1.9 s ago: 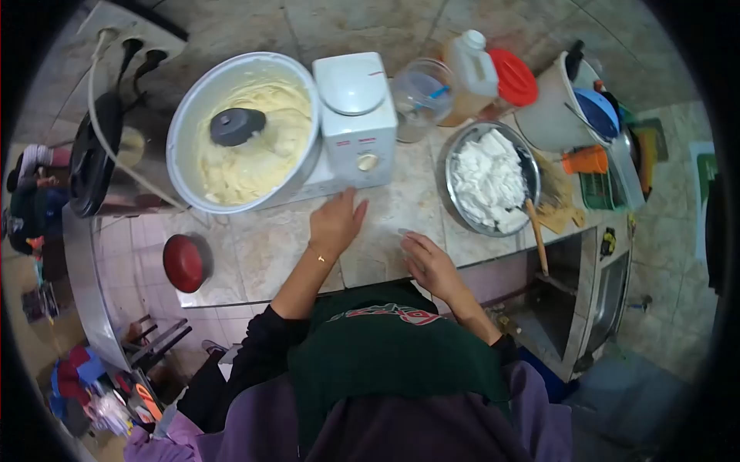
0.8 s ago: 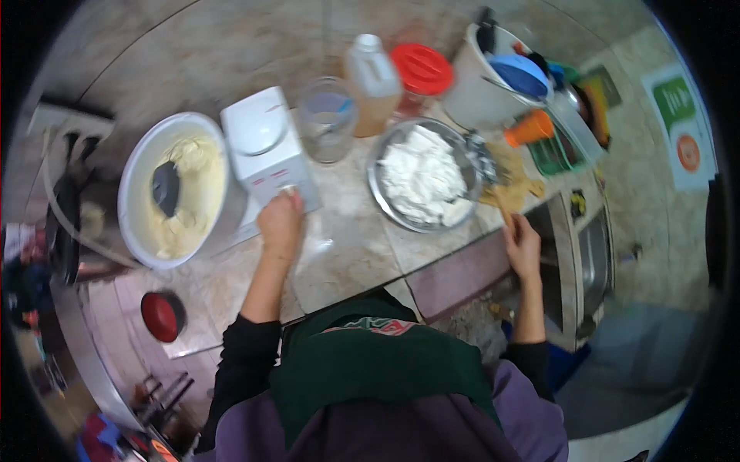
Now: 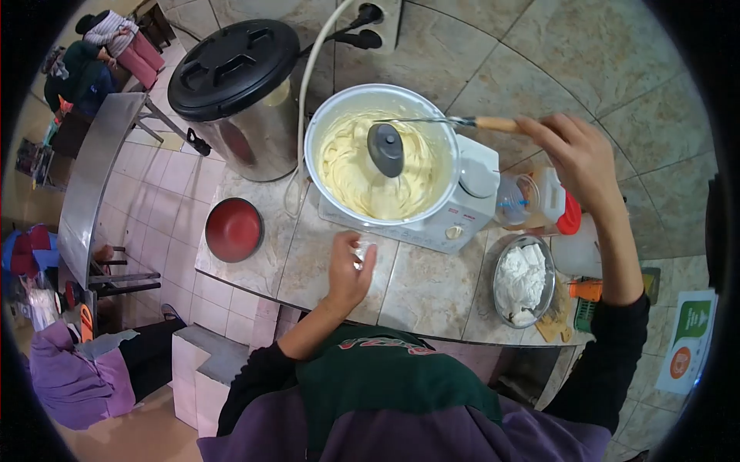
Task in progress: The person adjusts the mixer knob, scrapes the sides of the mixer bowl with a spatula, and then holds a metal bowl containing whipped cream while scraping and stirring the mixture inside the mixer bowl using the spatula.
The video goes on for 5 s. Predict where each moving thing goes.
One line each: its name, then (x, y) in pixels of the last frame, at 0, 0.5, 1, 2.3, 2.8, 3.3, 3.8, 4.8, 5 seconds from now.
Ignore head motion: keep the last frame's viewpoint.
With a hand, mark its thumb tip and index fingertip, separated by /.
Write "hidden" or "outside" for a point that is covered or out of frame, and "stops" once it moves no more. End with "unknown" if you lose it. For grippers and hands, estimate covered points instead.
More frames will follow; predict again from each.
wooden-handled spatula with dark blade: (474, 121) (361, 84) (435, 107) (401, 168) (420, 136) (425, 162) (357, 165) (350, 145) (346, 157)
left hand: (373, 249)/(359, 237) (340, 206)/(313, 181) stops
right hand: (553, 142)/(529, 119) (401, 67)/(369, 71) (468, 109)/(449, 99) (435, 168)/(439, 168) (451, 131)/(434, 127) (457, 174)/(459, 174) (417, 180)/(416, 184) (379, 162)/(375, 172) (379, 179)/(375, 186)

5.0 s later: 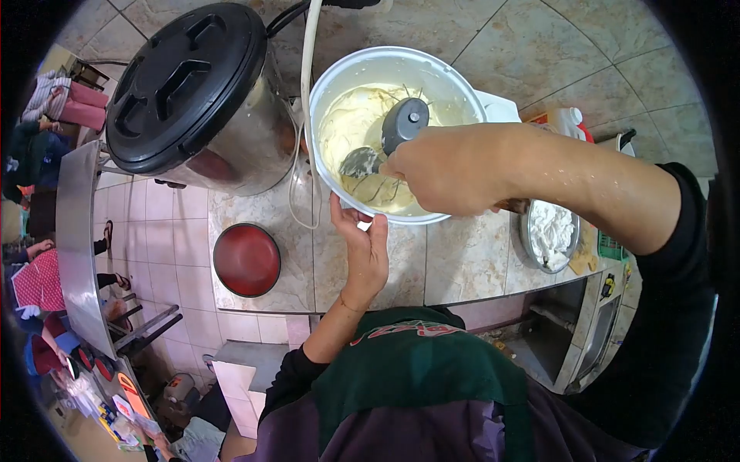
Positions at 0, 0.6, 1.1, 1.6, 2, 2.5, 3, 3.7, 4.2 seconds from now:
wooden-handled spatula with dark blade: (384, 166) (410, 210) (446, 191) (383, 97) (348, 68) (416, 66) (454, 75) (474, 150) (463, 190)
right hand: (438, 189)/(424, 191) (489, 248)/(453, 223) (550, 226)/(492, 194) (431, 70)/(393, 77) (382, 48)/(366, 54) (455, 56)/(426, 58) (503, 78)/(481, 82) (511, 167)/(507, 161) (493, 188)/(491, 187)

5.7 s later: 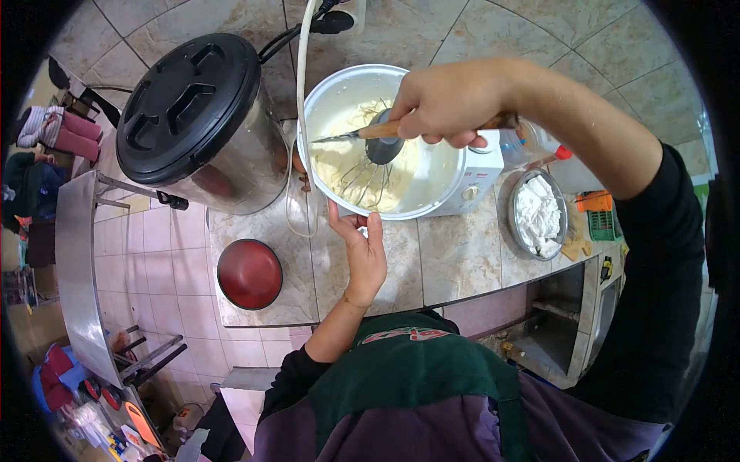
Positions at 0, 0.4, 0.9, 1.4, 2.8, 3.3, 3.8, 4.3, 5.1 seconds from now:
wooden-handled spatula with dark blade: (379, 131) (376, 193) (386, 176) (387, 195) (568, 201) (608, 239) (588, 255) (583, 257) (519, 276)
metal bowl of whipped cream: (539, 214) (539, 214) (539, 214) (539, 214) (539, 214) (539, 214) (551, 217) (535, 243) (410, 326)
left hand: (375, 217)/(334, 199) (372, 215)/(329, 198) (372, 215)/(329, 199) (373, 215)/(330, 198) (480, 214)/(465, 209) (480, 196)/(470, 199) (518, 213)/(514, 214) (503, 266)/(495, 250) (405, 373)/(392, 348)
right hand: (413, 132)/(427, 141) (429, 219)/(387, 191) (463, 208)/(410, 165) (455, 229)/(440, 209) (585, 241)/(573, 233) (608, 267)/(603, 259) (585, 283)/(584, 277) (582, 289)/(581, 281) (534, 312)/(526, 295)

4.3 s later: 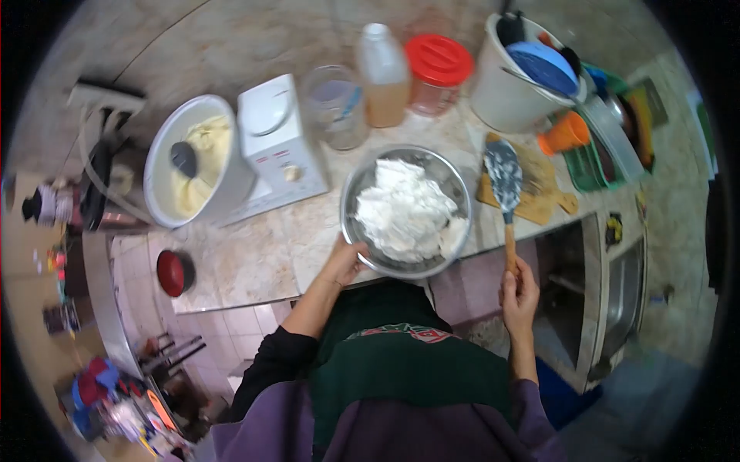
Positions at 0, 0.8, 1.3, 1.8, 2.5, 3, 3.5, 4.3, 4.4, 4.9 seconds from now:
wooden-handled spatula with dark blade: (509, 222) (274, 265) (254, 264) (260, 290) (237, 283) (192, 211) (200, 187) (240, 274) (239, 273) (226, 270)
metal bowl of whipped cream: (406, 211) (237, 300) (205, 303) (215, 298) (220, 296) (223, 295) (223, 298) (222, 299) (221, 298) (226, 295)
left hand: (367, 247)/(363, 228) (252, 355)/(248, 331) (245, 346)/(226, 332) (264, 332)/(238, 332) (258, 330)/(239, 326) (259, 333)/(248, 319) (259, 333)/(241, 325) (265, 341)/(248, 332) stops
right hand: (508, 274)/(510, 260) (310, 313)/(301, 289) (303, 289)/(286, 267) (302, 297)/(289, 288) (275, 283)/(261, 279) (232, 216)/(221, 205) (244, 185)/(223, 175) (268, 272)/(258, 265) (269, 270)/(260, 266) (257, 265)/(248, 263)

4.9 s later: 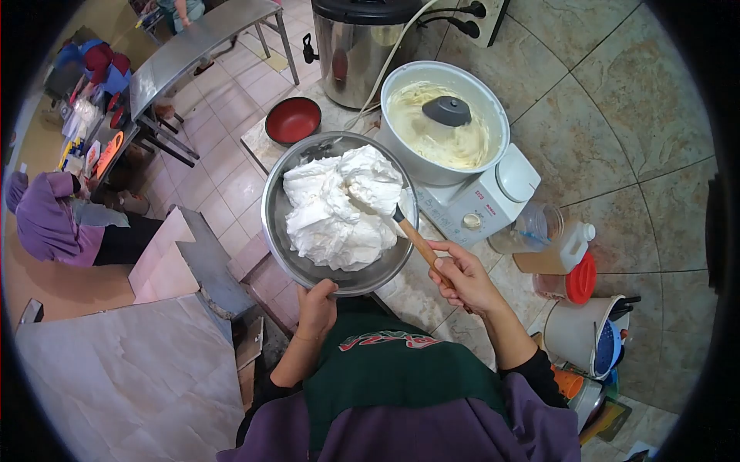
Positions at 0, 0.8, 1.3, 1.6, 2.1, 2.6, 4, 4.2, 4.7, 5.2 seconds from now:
wooden-handled spatula with dark blade: (405, 224) (458, 156) (419, 213) (372, 246) (374, 247) (398, 218) (402, 231) (417, 216) (456, 153) (434, 195)
right hand: (439, 262)/(425, 246) (483, 202)/(483, 179) (448, 259)/(443, 239) (401, 286)/(392, 266) (406, 289)/(396, 267) (435, 266)/(426, 239) (439, 266)/(427, 248) (456, 257)/(443, 237) (479, 198)/(478, 175) (468, 241)/(465, 216)

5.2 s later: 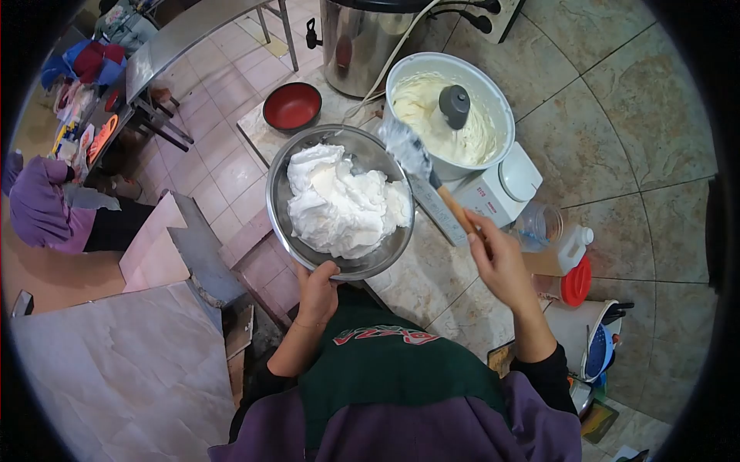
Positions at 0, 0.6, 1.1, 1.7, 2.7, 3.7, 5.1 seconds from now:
wooden-handled spatula with dark blade: (441, 189) (392, 249) (391, 249) (470, 171) (425, 196) (406, 212) (422, 203)
right hand: (474, 238)/(472, 213) (422, 286)/(410, 270) (425, 283)/(411, 269) (493, 225)/(485, 203) (456, 245)/(451, 215) (438, 255)/(429, 232) (459, 249)/(455, 224)

